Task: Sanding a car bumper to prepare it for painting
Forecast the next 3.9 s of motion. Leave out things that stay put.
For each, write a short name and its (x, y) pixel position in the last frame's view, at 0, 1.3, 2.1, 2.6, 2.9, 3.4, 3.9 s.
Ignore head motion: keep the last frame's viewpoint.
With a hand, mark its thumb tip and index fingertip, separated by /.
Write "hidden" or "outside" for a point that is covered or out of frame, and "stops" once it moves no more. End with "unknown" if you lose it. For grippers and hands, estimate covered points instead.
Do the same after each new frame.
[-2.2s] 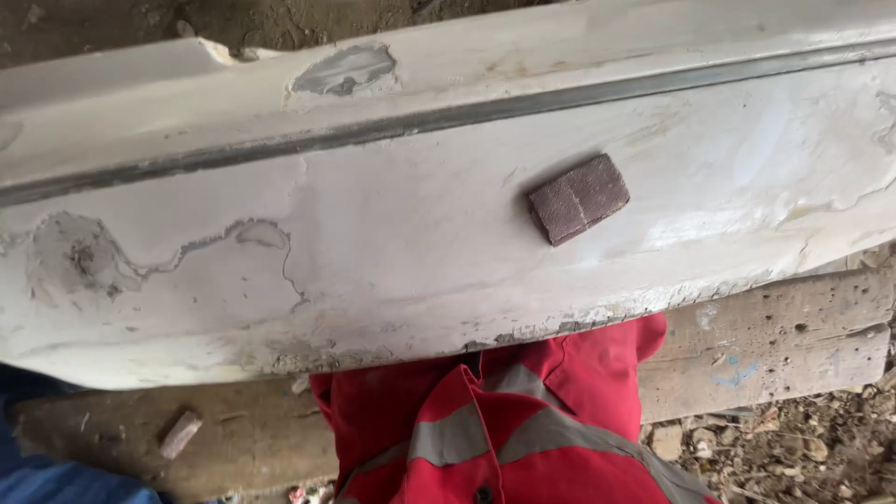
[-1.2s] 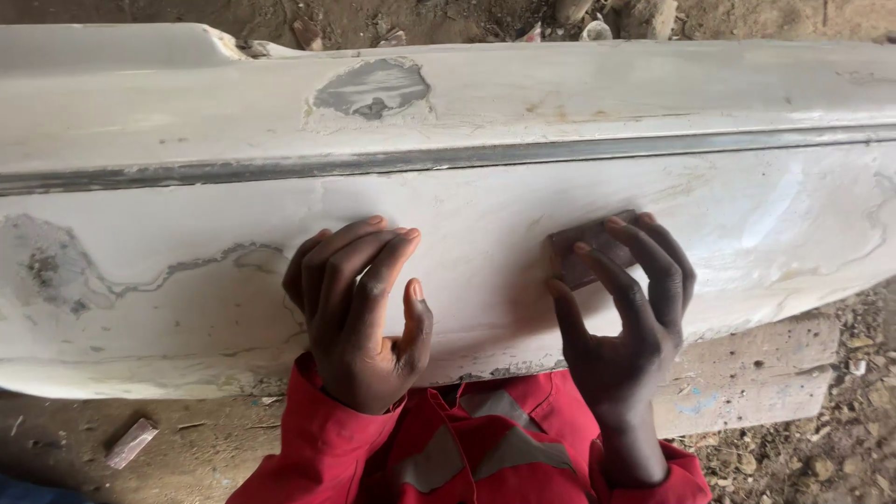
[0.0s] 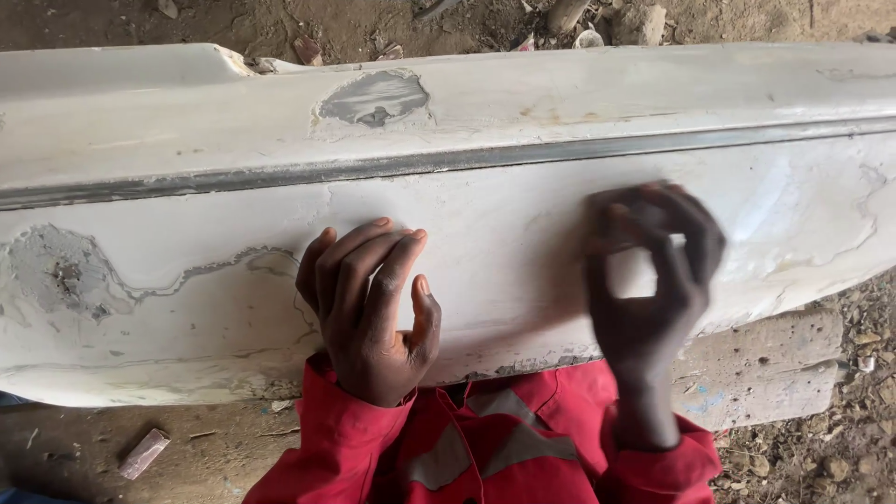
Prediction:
folded maroon sandpaper: (633, 217) (712, 201) (775, 184) (677, 204) (685, 200) (725, 203) (595, 216)
right hand: (598, 236)/(608, 217) (684, 209)/(691, 198) (746, 188)/(750, 179) (656, 215)/(666, 195) (659, 215)/(667, 196) (696, 208)/(703, 197) (572, 236)/(580, 215)

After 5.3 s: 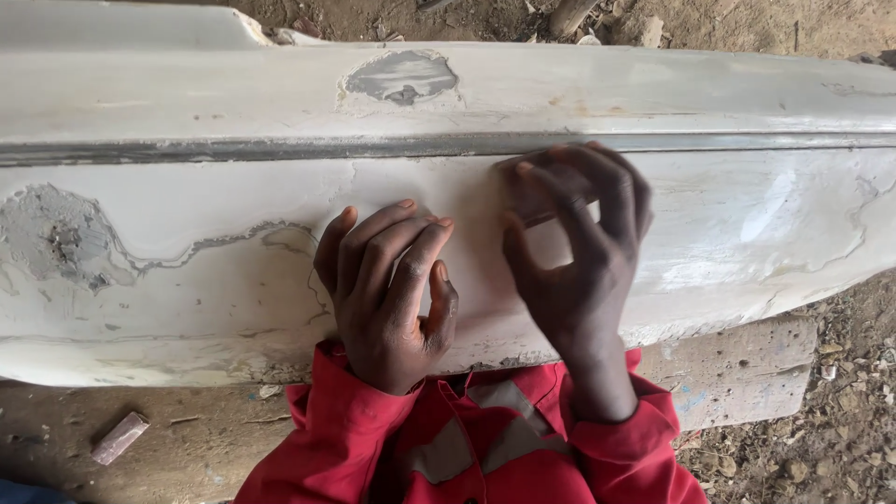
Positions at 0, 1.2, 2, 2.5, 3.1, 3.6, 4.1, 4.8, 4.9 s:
folded maroon sandpaper: (546, 186) (574, 181) (591, 192) (562, 265) (551, 290) (558, 309) (566, 320) stops
left hand: (427, 260)/(448, 227) (426, 262)/(446, 229) (416, 261)/(437, 230) (500, 290)/(494, 253) (508, 286)/(525, 297) (532, 325)/(533, 327) (549, 361)/(521, 327) (542, 354)/(527, 341) (539, 353)/(527, 341)
right hand: (511, 207)/(523, 170) (556, 186)/(561, 167) (570, 189)/(564, 174) (607, 256)/(559, 221) (576, 303)/(598, 279) (590, 335)/(607, 318) (605, 365)/(621, 350) (630, 325)/(596, 268) (614, 330)/(593, 276)

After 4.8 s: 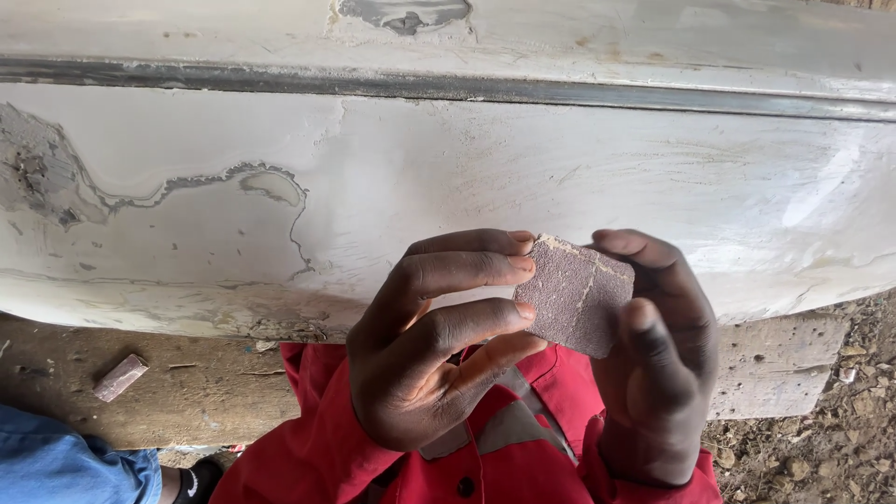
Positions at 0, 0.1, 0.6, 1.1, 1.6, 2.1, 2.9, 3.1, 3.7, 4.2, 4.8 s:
folded maroon sandpaper: (574, 294) (573, 293) (573, 298) (572, 297) (570, 336) (693, 275) (678, 231) (710, 220) (640, 237) (655, 234) (727, 225)
left hand: (536, 333)/(520, 317) (534, 331)/(520, 317) (528, 322)/(515, 317) (507, 308)/(512, 312) (507, 323)/(508, 316) (459, 285)/(461, 269) (400, 214)/(417, 209) stops
right hand: (643, 309)/(611, 243) (624, 313)/(607, 251) (612, 323)/(621, 272) (608, 326)/(618, 284) (587, 355)/(578, 331) (703, 295)/(676, 263) (641, 221)/(645, 207) (663, 208)/(666, 201) (610, 235)/(616, 219) (624, 235)/(632, 215) (676, 220)/(681, 198)

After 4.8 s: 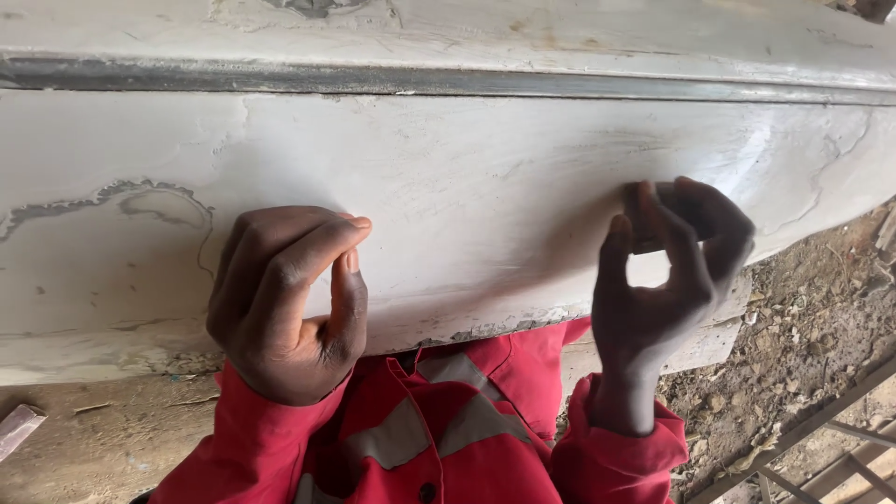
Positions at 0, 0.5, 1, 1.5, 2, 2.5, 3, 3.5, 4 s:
folded maroon sandpaper: (669, 217) (612, 228) (647, 267) (653, 260) (662, 251) (625, 213) (655, 212) (661, 206) (609, 224)
right hand: (622, 212)/(627, 192) (567, 233)/(581, 208) (610, 278)/(631, 249) (620, 268)/(638, 247) (626, 262)/(644, 234) (613, 220)/(609, 190) (618, 220)/(615, 193) (625, 215)/(628, 186) (593, 234)/(593, 207)

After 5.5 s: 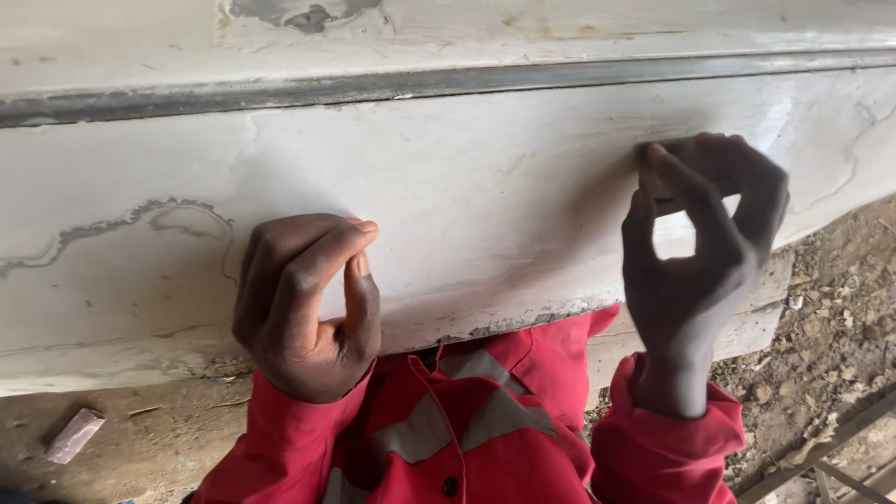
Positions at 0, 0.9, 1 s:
folded maroon sandpaper: (686, 175) (667, 176) (650, 178)
right hand: (644, 193)/(633, 159) (632, 187)/(622, 161) (619, 195)/(603, 166)

